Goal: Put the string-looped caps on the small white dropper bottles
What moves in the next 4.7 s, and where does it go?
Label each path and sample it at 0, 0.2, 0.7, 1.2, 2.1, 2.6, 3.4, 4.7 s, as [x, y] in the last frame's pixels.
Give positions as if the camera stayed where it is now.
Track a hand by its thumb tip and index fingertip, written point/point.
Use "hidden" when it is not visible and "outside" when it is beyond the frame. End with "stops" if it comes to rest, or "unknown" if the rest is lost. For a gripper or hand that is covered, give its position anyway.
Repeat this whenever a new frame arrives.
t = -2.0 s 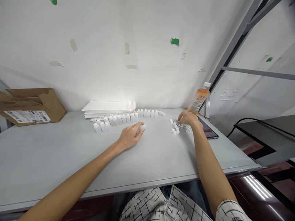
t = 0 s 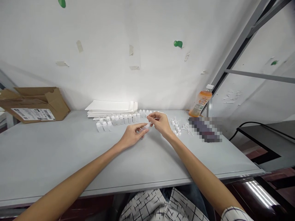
white cap with string loop: [150, 123] [149, 124] [149, 124] [147, 123] [145, 123] [146, 126] stops
left hand: [149, 129]/[149, 126] [148, 129]/[149, 126] [149, 130]/[149, 127] [148, 128]/[146, 124] [147, 127]/[143, 122] [150, 130]/[144, 126] [149, 130]/[147, 128] [148, 131]/[147, 125]
right hand: [146, 116]/[148, 119] [146, 117]/[147, 119] [147, 117]/[147, 119] [146, 117]/[146, 120] [146, 124]/[143, 117] [147, 126]/[143, 122] [150, 130]/[148, 129] [146, 130]/[148, 128]

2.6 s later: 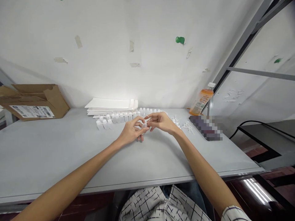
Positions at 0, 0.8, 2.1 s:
right hand: [148, 125]/[144, 120] [150, 128]/[148, 127] [147, 128]/[148, 127]

